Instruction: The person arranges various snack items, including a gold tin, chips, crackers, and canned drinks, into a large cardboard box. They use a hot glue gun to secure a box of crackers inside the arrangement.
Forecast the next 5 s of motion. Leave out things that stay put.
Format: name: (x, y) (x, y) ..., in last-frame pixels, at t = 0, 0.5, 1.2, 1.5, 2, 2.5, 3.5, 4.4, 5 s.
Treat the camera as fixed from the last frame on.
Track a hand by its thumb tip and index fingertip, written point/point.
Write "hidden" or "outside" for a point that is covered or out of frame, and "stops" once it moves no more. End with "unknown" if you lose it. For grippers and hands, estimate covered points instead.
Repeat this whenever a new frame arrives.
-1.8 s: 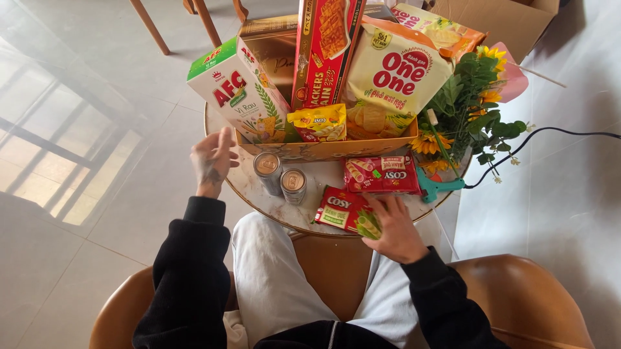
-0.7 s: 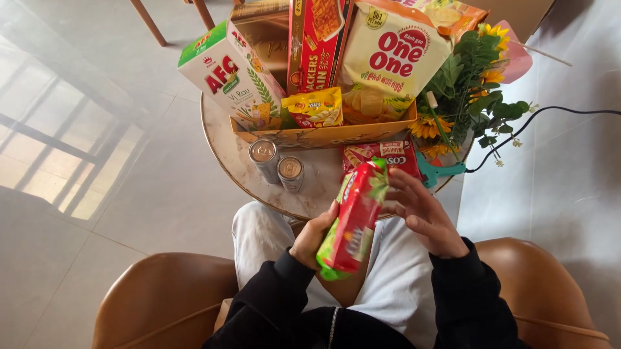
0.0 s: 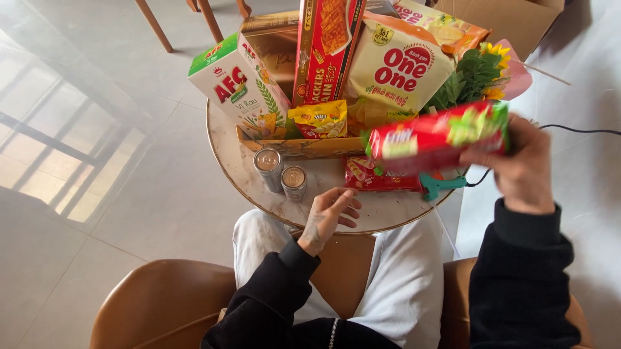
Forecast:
red and green Cosy biscuit pack: (439, 137) (401, 97) (389, 114) stops
red Cosy wafer roll pack: (380, 176) (380, 176) (380, 176) (380, 176) (378, 173) (377, 177) (387, 223) (263, 89) (225, 116)
white and green AFC cracker box: (240, 85) (240, 85) (240, 85) (240, 85) (240, 85) (240, 85) (240, 85) (231, 78) (239, 70)
left hand: (350, 192)/(359, 196) (376, 170)/(374, 146) (377, 177)/(372, 165) (376, 182)/(370, 167) (355, 216)/(350, 202) (368, 198)/(348, 180) (359, 260)/(353, 214) (219, 98)/(192, 60) (226, 74)/(209, 39)
right hand: (460, 160)/(477, 125) (407, 106)/(419, 63) (401, 131)/(425, 98) (405, 119)/(429, 89) (390, 182)/(404, 164) (386, 168)/(408, 156) (410, 224)/(416, 203) (283, 93)/(296, 58) (257, 126)/(239, 93)

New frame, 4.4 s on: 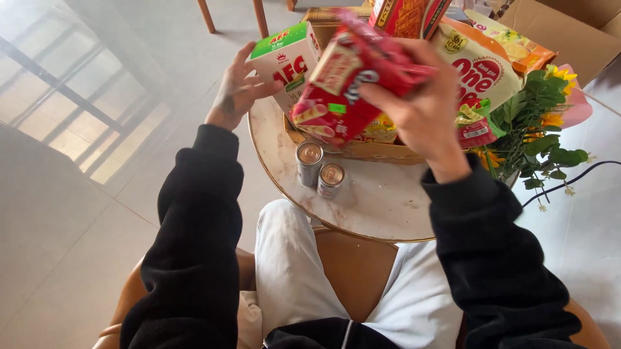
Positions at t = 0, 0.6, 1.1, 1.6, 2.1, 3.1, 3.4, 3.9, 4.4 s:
red Cosy wafer roll pack: (354, 82) (284, 104) (294, 108) (311, 112) (313, 114) (311, 107) stops
small yellow snack pack: (378, 129) (378, 129) (378, 129) (366, 113) (386, 125) (397, 121) stops
long red Crackers Plain box: (406, 19) (406, 19) (406, 19) (406, 19) (406, 19) (406, 19) (404, 27) (403, 12) (461, 1)
white and green AFC cracker box: (288, 66) (297, 59) stops
left hand: (279, 85)/(255, 43) (287, 61)/(276, 24) (279, 49)/(258, 11) (309, 124)/(305, 93) (293, 115)/(291, 95) (264, 141)/(263, 134) (297, 139)/(292, 124) (284, 135)/(272, 124) (354, 64)/(332, 28)
right hand: (360, 89)/(381, 55) (309, 118)/(298, 82) (305, 131)/(304, 89) (372, 117)/(377, 84) (389, 129)/(399, 116) (466, 67)/(473, 59) (422, 13)/outside outside outside

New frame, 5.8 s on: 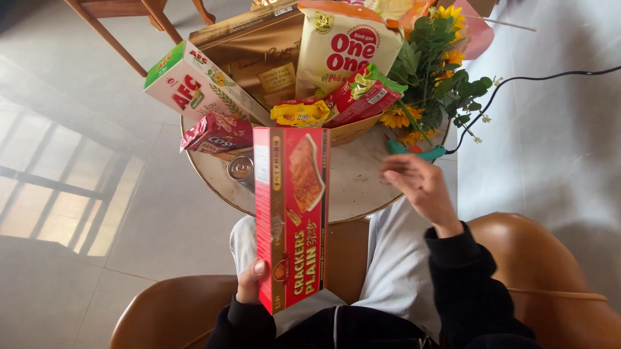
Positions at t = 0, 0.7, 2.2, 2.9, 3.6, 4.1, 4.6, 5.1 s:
long red Crackers Plain box: (293, 217) (291, 203) (254, 164) (232, 166) (228, 168) stops
teal hot glue gun: (415, 152) (403, 161) (396, 198) (381, 211) (376, 214) (381, 213) (380, 215) (378, 218)
left hand: (280, 258)/(304, 231) (257, 256)/(283, 227) (261, 164)/(303, 156) (251, 197)/(282, 155) (245, 198)/(274, 156) stops
right hand: (384, 176)/(384, 160) (424, 166)/(408, 151) (381, 215)/(374, 216) (363, 236)/(360, 221) (356, 224)/(372, 235) (364, 223)/(378, 232) (368, 227)/(377, 235) (361, 229)/(372, 240)

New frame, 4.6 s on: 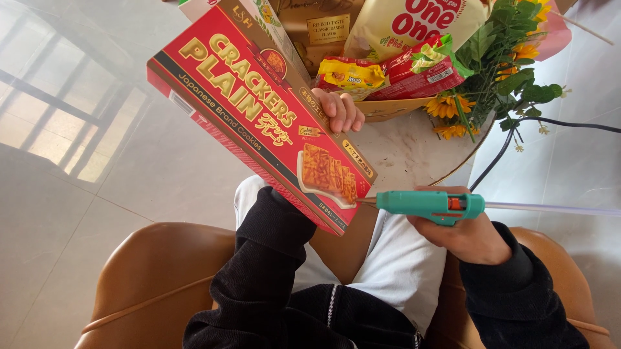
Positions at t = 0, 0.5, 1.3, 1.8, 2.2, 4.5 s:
long red Crackers Plain box: (264, 116) (266, 117) (263, 115) (263, 114) (263, 115) outside
teal hot glue gun: (430, 205) (429, 208) (435, 203) (439, 202) (435, 204) (427, 146)
left hand: (282, 157)/(325, 112) (284, 157)/(326, 114) (283, 153)/(323, 111) (281, 153)/(323, 111) (284, 154)/(325, 110) outside
right hand: (412, 214)/(421, 225) (405, 216)/(416, 229) (413, 212)/(424, 227) (412, 214)/(424, 227) (406, 214)/(422, 230) (415, 154)/(425, 167)

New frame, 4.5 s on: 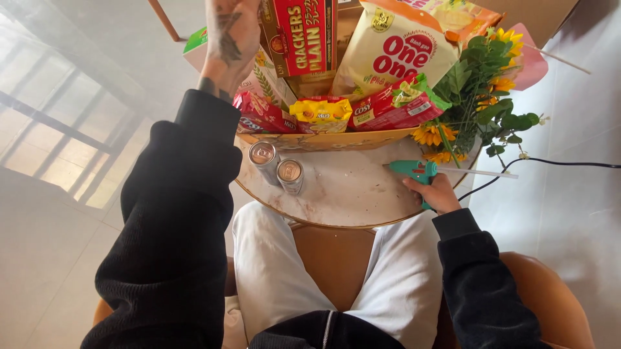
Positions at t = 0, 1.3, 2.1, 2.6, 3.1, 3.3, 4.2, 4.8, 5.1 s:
long red Crackers Plain box: (301, 24) (284, 20) (279, 9) (287, 22) (285, 21) (286, 19) stops
teal hot glue gun: (414, 172) (414, 162) (388, 179) stops
right hand: (404, 180)/(414, 192) (408, 171)/(432, 195) (294, 56)/outside (295, 59)/(301, 16) stops

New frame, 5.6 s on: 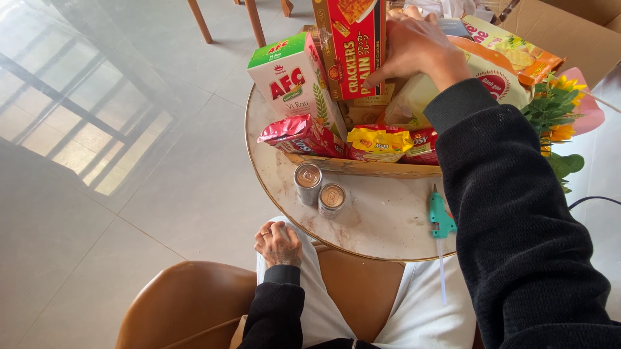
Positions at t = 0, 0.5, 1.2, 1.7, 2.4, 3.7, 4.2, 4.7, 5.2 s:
left hand: (288, 231)/(284, 225) (287, 231)/(285, 227) (288, 231)/(285, 226) (288, 233)/(285, 227) (288, 231)/(286, 227) (288, 231)/(287, 229) (288, 231)/(286, 228) (288, 231)/(286, 228) (279, 185)/(272, 176)
right hand: (364, 86)/(367, 38) (359, 68)/(368, 8) (365, 44)/(374, 10) (373, 38)/(387, 0) (458, 65)/(475, 49) (405, 59)/(407, 17) (412, 50)/(426, 14) unknown

